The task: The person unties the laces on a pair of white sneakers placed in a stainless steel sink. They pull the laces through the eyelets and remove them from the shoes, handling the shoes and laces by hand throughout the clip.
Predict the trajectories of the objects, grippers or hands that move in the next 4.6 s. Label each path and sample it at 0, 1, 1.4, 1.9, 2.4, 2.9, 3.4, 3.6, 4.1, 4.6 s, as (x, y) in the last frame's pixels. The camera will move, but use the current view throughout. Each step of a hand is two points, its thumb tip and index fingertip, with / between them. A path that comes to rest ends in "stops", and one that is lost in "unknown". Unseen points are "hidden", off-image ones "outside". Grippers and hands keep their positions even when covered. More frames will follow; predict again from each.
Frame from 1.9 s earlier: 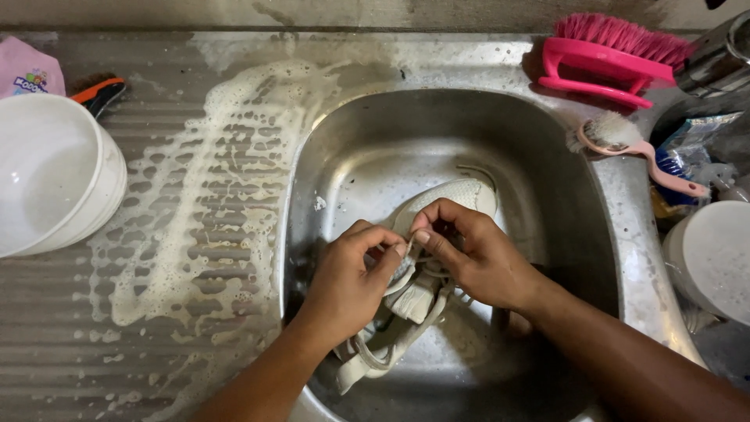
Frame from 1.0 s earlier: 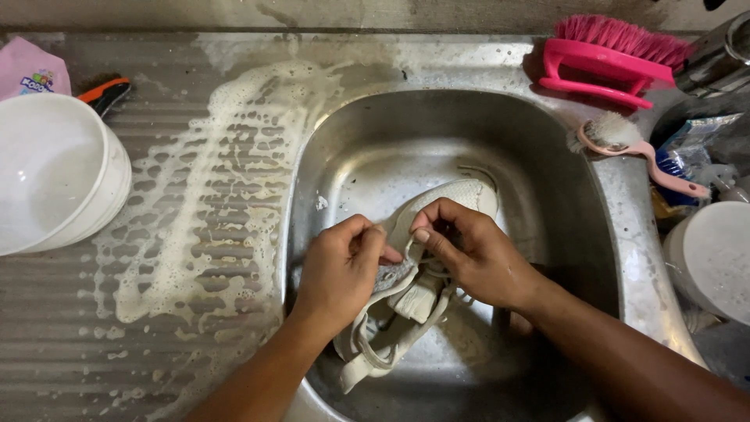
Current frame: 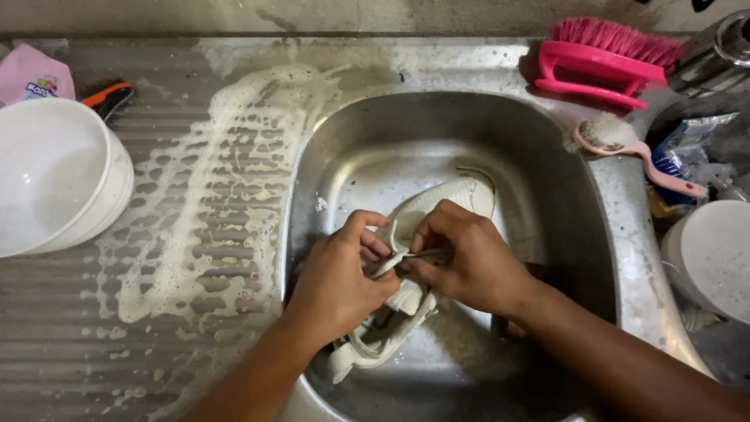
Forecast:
white sneaker with yellow sole: (407, 267) (412, 279) (423, 282) (432, 285) (424, 282) (419, 281) (417, 288) (411, 289) (398, 285) (402, 284)
white shoelace: (416, 254) (456, 248) (462, 249) (472, 253) (471, 257) (449, 246) (433, 253) (423, 252) (413, 238) (377, 235)
left hand: (393, 275)/(385, 231) (393, 269)/(405, 267) (432, 298)/(445, 289) (435, 304)/(455, 294) (422, 291)/(419, 280) (398, 269)/(377, 285) (397, 280)/(380, 284) (399, 269)/(390, 276) (403, 233)/(378, 249) (287, 177)/(313, 196)
right hand: (411, 267)/(418, 250) (460, 215)/(454, 180) (482, 265)/(486, 251) (552, 261)/(550, 244) (579, 240)/(578, 221) (586, 220)/(577, 209) (443, 339)/(418, 302) (433, 339)/(424, 303) (452, 327)/(433, 302) (458, 344)/(440, 322)

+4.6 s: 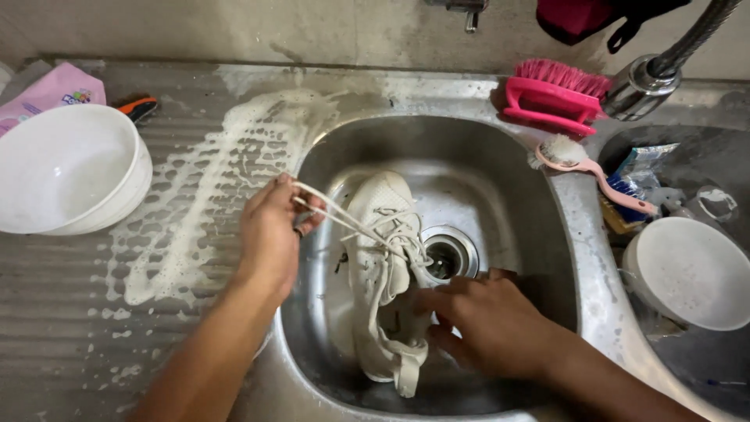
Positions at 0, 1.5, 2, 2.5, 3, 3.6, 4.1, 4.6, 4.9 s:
white sneaker with yellow sole: (387, 279) (388, 279) (389, 279) (389, 278) (393, 276) (399, 275) (402, 274) stops
white shoelace: (366, 231) (403, 239) (402, 236) (405, 249) (411, 244) (418, 249) (429, 249) (426, 243) (427, 242)
left hand: (288, 176)/(310, 193) (401, 267)/(398, 263) (392, 268)/(391, 264) (384, 272)/(383, 273) (404, 264)/(403, 266) (406, 269)/(415, 247) (410, 269)/(425, 250) (404, 264)/(419, 261) (394, 267)/(421, 259)
right hand: (437, 333)/(421, 314) (416, 283)/(425, 274) (427, 274)/(422, 281) (426, 274)/(421, 275) (430, 267)/(425, 256) (448, 257)/(447, 259) (465, 256)/(467, 254) (449, 261)/(448, 255) (443, 265)/(442, 259)

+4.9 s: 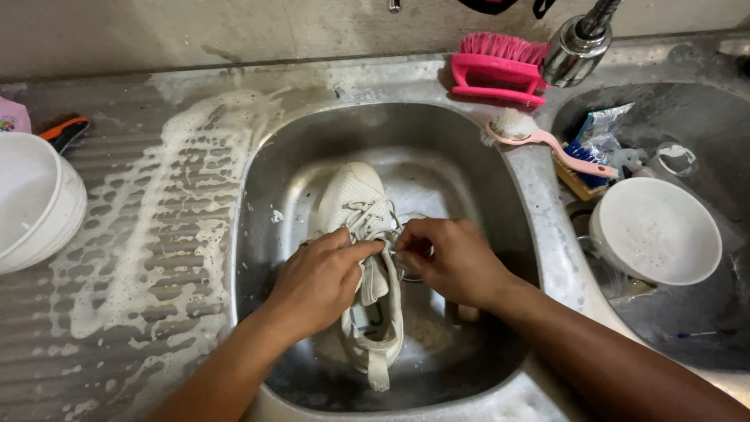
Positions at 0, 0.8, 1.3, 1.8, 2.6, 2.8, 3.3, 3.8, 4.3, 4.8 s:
white shoelace: (387, 234) (364, 243) (365, 233) (384, 230) (423, 219) (431, 238) (390, 230) (351, 243) (376, 230) (377, 233)
left hand: (352, 265)/(381, 253) (340, 262)/(366, 226) (369, 273)/(361, 257) (364, 272)/(358, 263) (373, 259)/(374, 232) (380, 265)/(379, 240) (346, 233)/(342, 217) (306, 213)/(259, 175) (368, 248)/(373, 236) (366, 237)/(363, 238)
right hand: (404, 257)/(402, 251) (392, 258)/(391, 239) (403, 263)/(383, 238) (404, 218)/(423, 220) (518, 141)/(493, 170) (497, 153)/(495, 158) (453, 211)/(461, 177) (390, 257)/(396, 226) (403, 269)/(399, 222) (394, 270)/(391, 231)

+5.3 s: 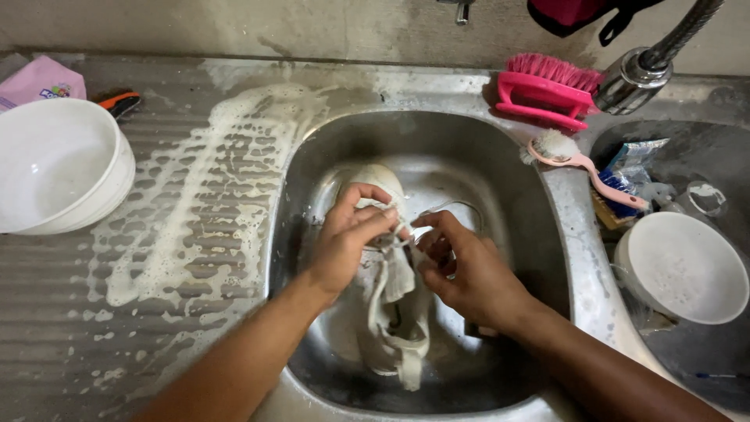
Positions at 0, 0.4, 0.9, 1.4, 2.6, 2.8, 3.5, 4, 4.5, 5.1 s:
white sneaker with yellow sole: (389, 272) (399, 272) (414, 273) (410, 274) (411, 275) (408, 277) (402, 278) (401, 277) (398, 280) (393, 283)
white shoelace: (398, 232) (417, 234) (452, 243) (477, 238) (428, 238) (416, 242) (399, 235) (352, 220) (310, 217) (283, 219)
left hand: (397, 212)/(391, 199) (411, 266)/(411, 223) (416, 279)/(422, 244) (430, 283)/(424, 242) (392, 260)/(398, 250) (392, 261)/(388, 254) (379, 229)/(376, 228) (224, 140)/(286, 155) (180, 172)/(162, 120) (408, 287)/(379, 265)
right hand: (422, 270)/(415, 231) (429, 238)/(441, 243) (485, 220)/(491, 245) (613, 194)/(603, 229) (437, 282)/(447, 251) (446, 284)/(451, 247) (446, 273)/(444, 247) (455, 272)/(452, 246) (439, 269)/(409, 221) (415, 261)/(401, 249)

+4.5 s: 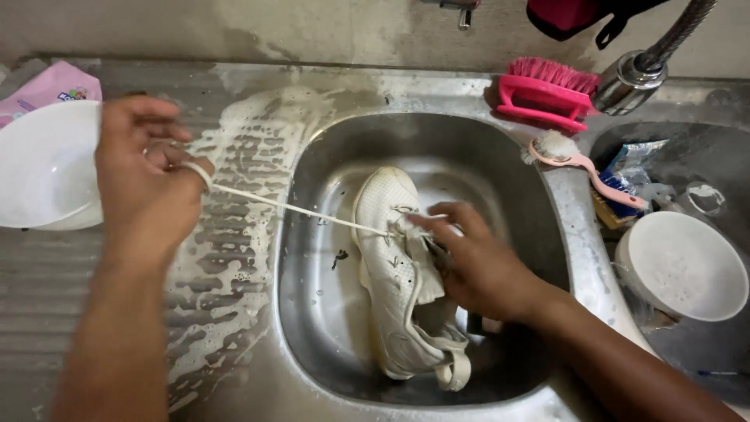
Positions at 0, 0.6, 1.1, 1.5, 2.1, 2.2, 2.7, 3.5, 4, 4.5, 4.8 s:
white sneaker with yellow sole: (401, 277) (397, 279) (394, 276) (397, 272) (396, 272) (396, 272) (396, 272) (423, 269) (426, 271) (385, 260) (385, 259)
white shoelace: (316, 215) (290, 216) (303, 240) (368, 243) (415, 244) (408, 242) (420, 232) (437, 233) (442, 225) (477, 240) (480, 223)
left hand: (193, 170)/(177, 120) (411, 281)/(383, 261) (399, 285)/(374, 259) (384, 269)/(370, 242) (378, 272)/(354, 249) (377, 272)/(352, 252) (381, 269)/(353, 250) (374, 255)/(375, 231) (408, 278)/(398, 256) (334, 267)/(359, 236) (331, 269)/(361, 235)
right hand: (441, 266)/(412, 218) (417, 259)/(404, 246) (430, 270)/(391, 238) (441, 271)/(393, 238) (458, 242)/(463, 223) (433, 256)/(429, 234) (518, 190)/(511, 166) (468, 214)/(469, 203) (469, 220)/(466, 211) (552, 161)/(559, 165) (571, 160)/(580, 165)

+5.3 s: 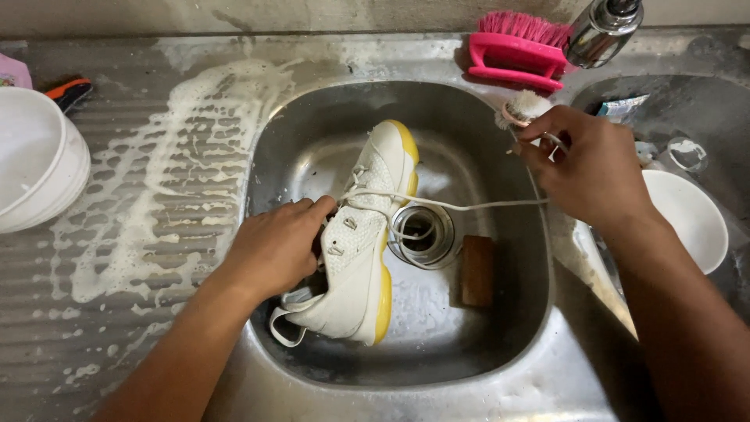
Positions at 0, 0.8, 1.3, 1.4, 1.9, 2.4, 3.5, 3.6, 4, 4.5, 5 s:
white sneaker with yellow sole: (360, 239) (362, 239) (401, 247) (401, 246) (398, 246) (394, 247) (372, 253) (370, 252) (367, 254) (358, 256) (357, 256)
white shoelace: (451, 206) (438, 210) (430, 212) (430, 211) (421, 204) (407, 221) (371, 211) (375, 211) (346, 191) (297, 173) (283, 175)
left hand: (302, 253)/(330, 218) (302, 253)/(331, 218) (364, 253)/(358, 242) (370, 253)/(362, 243) (372, 254)/(414, 210) (383, 244)/(404, 207) (348, 188)/(348, 154) (376, 201)/(372, 175) (283, 139)/(290, 144) (164, 111)/(180, 95) (114, 110)/(138, 134)
right hand: (524, 148)/(525, 141) (503, 170)/(506, 160) (479, 191)/(474, 170) (469, 195)/(463, 180) (440, 216)/(441, 208) (431, 251)/(433, 245) (412, 242)/(414, 234) (409, 242)/(412, 235) (409, 245)/(411, 233) (403, 243)/(409, 240) (402, 246)/(413, 243)

